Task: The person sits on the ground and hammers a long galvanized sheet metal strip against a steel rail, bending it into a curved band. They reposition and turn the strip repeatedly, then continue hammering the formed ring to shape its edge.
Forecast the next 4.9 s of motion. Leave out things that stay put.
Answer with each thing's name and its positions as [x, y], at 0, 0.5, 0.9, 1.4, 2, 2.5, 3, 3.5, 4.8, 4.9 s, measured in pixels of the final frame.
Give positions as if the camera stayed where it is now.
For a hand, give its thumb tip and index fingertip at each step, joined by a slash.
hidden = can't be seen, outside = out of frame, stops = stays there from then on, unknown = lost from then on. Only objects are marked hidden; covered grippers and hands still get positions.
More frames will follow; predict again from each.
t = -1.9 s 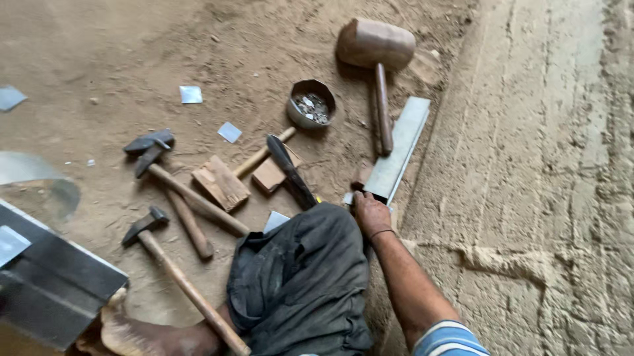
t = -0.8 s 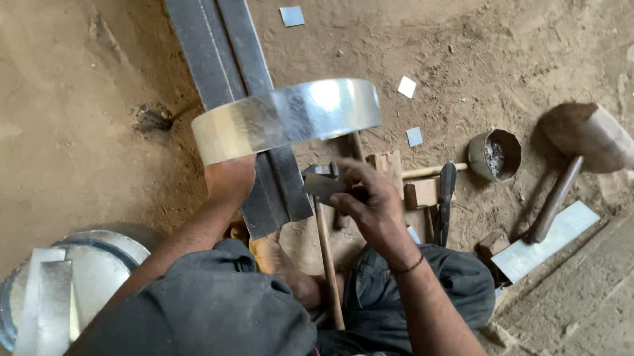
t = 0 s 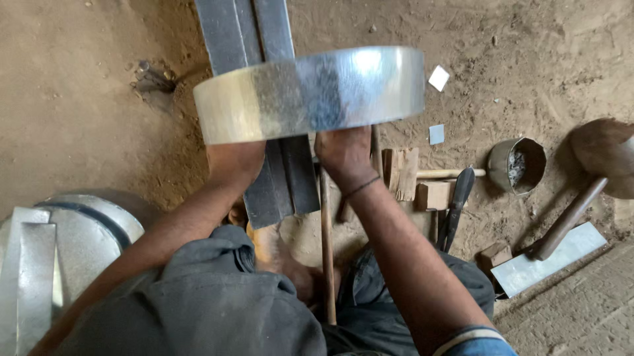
curved galvanized metal band: [309, 94] [253, 81] [222, 65] [212, 60] [218, 78] [187, 79] [216, 59] [225, 63] [226, 84] [230, 83]
small steel hammer with pale wooden handle: [376, 148] [376, 148] [378, 165] [374, 157] [449, 165] stops
round metal tin of rivets and washers: [516, 165] [516, 165] [516, 165] [516, 165] [516, 165] [481, 147] [399, 178] [410, 177] stops
left hand: [261, 122]/[256, 119] [247, 117]/[236, 99] [229, 102]/[213, 79] [223, 103]/[208, 84] [205, 106]/[186, 89] [201, 103]/[177, 83] [225, 99]/[203, 78] [216, 99]/[195, 79] [187, 139]/[172, 123] [188, 136]/[174, 120]
right hand: [324, 121]/[323, 108] [353, 207]/[357, 203] [356, 197]/[368, 184] [347, 177]/[355, 179] [508, 183]/[496, 189] [477, 177]/[486, 158] [419, 182]/[428, 177] [398, 181]/[399, 181] [391, 179]/[393, 183] [389, 177]/[390, 184]

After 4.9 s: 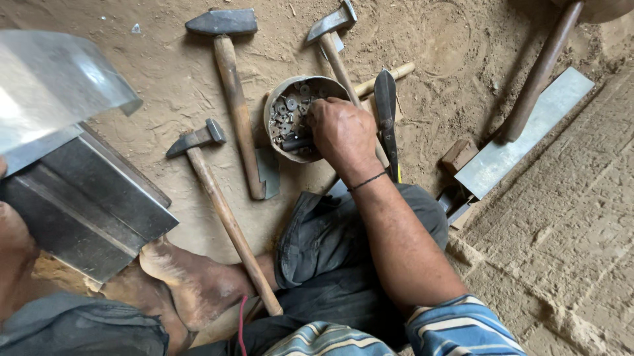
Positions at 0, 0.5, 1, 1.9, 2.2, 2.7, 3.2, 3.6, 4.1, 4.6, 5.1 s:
curved galvanized metal band: [50, 89] [51, 86] [24, 83] outside outside outside outside [36, 40] [73, 59] [72, 40] [88, 10]
large steel hammer with thick wooden handle: [236, 101] [236, 101] [236, 101] [236, 101] [236, 101] [236, 101] [236, 101] [236, 101] [236, 101] [277, 92] [312, 195]
small steel nut: hidden hidden hidden hidden hidden hidden [225, 183] [83, 138] [71, 133] stops
left hand: [36, 181]/[12, 167] [38, 171]/[19, 157] [29, 163]/[11, 149] [26, 141]/[20, 121] outside outside [25, 140]/[32, 115] [40, 133]/[46, 117] [51, 136]/[42, 116] [55, 125]/[66, 111] [70, 113]/[94, 117]
right hand: [313, 115]/[318, 121] [330, 102]/[333, 108] [318, 99]/[322, 95] [139, 129]/[115, 109] [294, 161]/[298, 156] [321, 109]/[325, 105] [232, 181]/[227, 165] [115, 133]/[120, 107] [204, 125]/[218, 121] [264, 68]/[274, 69] [330, 203]/[312, 205]

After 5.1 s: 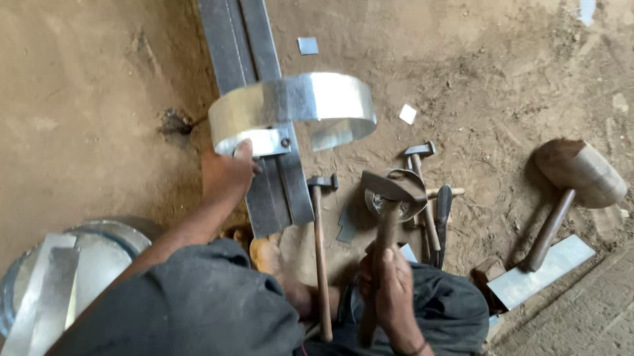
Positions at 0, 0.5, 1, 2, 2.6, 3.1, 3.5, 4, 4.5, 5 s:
curved galvanized metal band: [292, 99] [301, 116] [307, 117] [301, 101] [282, 129] [288, 137] [266, 145] [248, 147] [242, 144] [285, 132]
large steel hammer with thick wooden handle: [384, 242] [319, 179] [301, 153] [324, 259] [315, 259] stops
left hand: [247, 141]/[251, 149] [246, 147]/[236, 121] [253, 143]/[245, 125] [251, 145]/[247, 146] [229, 106]/[223, 91] [230, 147]/[233, 138] [221, 153]/[221, 140] [217, 158]/[216, 142] [203, 164]/[208, 154] [234, 148]/[228, 131]
right hand: [395, 254]/[374, 257] [318, 172]/[317, 190] [290, 166]/[300, 164] [322, 279]/[333, 262] [322, 184]/[338, 163] [309, 159]/[306, 156] [299, 153]/[303, 143] [288, 163]/[291, 155] [286, 163]/[291, 154] [311, 174]/[315, 181]

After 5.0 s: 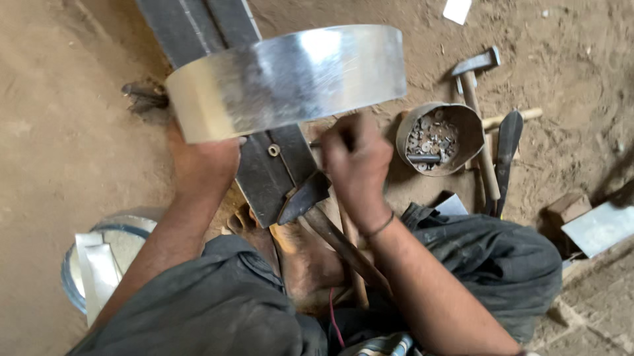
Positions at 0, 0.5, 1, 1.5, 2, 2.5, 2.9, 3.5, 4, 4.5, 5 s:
curved galvanized metal band: [287, 79] [311, 61] [324, 63] [319, 15] [325, 31] [334, 36] [330, 34] [323, 19] [326, 23] stops
large steel hammer with thick wooden handle: [335, 240] [335, 240] [335, 240] [499, 295] [347, 158] [306, 82] [352, 156] [367, 170] [347, 143] [335, 126] [339, 154]
small steel nut: [273, 150] [273, 150] [273, 150] [273, 150] [273, 150] [290, 96] [296, 122] [303, 154] stops
left hand: [230, 113]/[218, 93] [241, 98]/[233, 92] [247, 95]/[241, 98] [256, 87]/[235, 75] [261, 86]/[248, 66] [275, 84]/[245, 61] [260, 74]/[241, 53] [264, 69]/[242, 47] [267, 68]/[237, 49] [260, 65]/[251, 51] [269, 64]/[239, 41]
right hand: [327, 127]/[335, 133] [286, 111]/[288, 100] [327, 222]/[342, 182] [389, 261]/[390, 252] [350, 162]/[347, 165] [299, 90]/[307, 82] [349, 176]/[351, 177] [378, 175]/[376, 195] [358, 148]/[357, 166] [347, 125]/[346, 142] [352, 157]/[356, 178]

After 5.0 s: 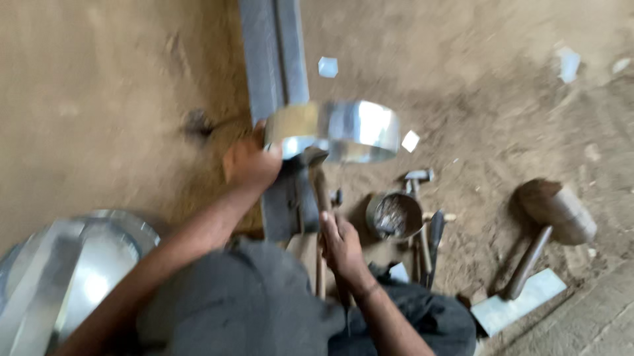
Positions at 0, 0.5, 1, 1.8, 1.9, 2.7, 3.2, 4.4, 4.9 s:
curved galvanized metal band: [332, 122] [331, 122] [332, 121] [329, 124] [330, 124] [331, 126] [296, 110] [242, 78] [280, 118]
large steel hammer with thick wooden handle: [325, 208] [332, 192] [332, 191] [332, 210] [329, 204] [328, 211] [333, 213] [321, 273] [321, 273]
left hand: [284, 133]/[266, 111] [281, 136]/[273, 119] [280, 135]/[271, 122] [278, 137]/[264, 111] [278, 138]/[266, 113] [278, 141]/[271, 119] [264, 141]/[247, 143] [197, 126]/[205, 137] [158, 183]/[161, 177]
right hand: [330, 215]/[327, 235] [333, 188]/[329, 209] [333, 189]/[327, 211] [332, 214]/[328, 233] [331, 210]/[327, 229] [328, 219]/[326, 238] [334, 224]/[329, 240] [341, 276]/[348, 268] [384, 228]/[385, 228]

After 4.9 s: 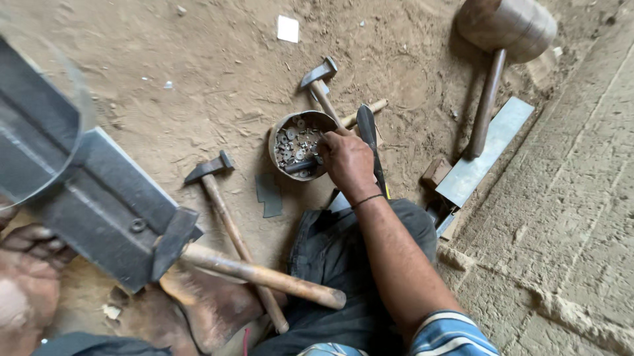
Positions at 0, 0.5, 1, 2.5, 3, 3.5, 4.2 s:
left hand: [36, 244]/[38, 234] outside/[16, 252] outside/[22, 243] [67, 262]/[77, 246] [69, 262]/[93, 254] [69, 265]/[103, 259] [61, 256]/[76, 257]
right hand: [322, 147]/[323, 147] [312, 149]/[315, 149] [340, 156]/[340, 151] [300, 162]/[286, 145] [316, 139]/[315, 127] [314, 143]/[317, 139] [319, 132]/[317, 133]

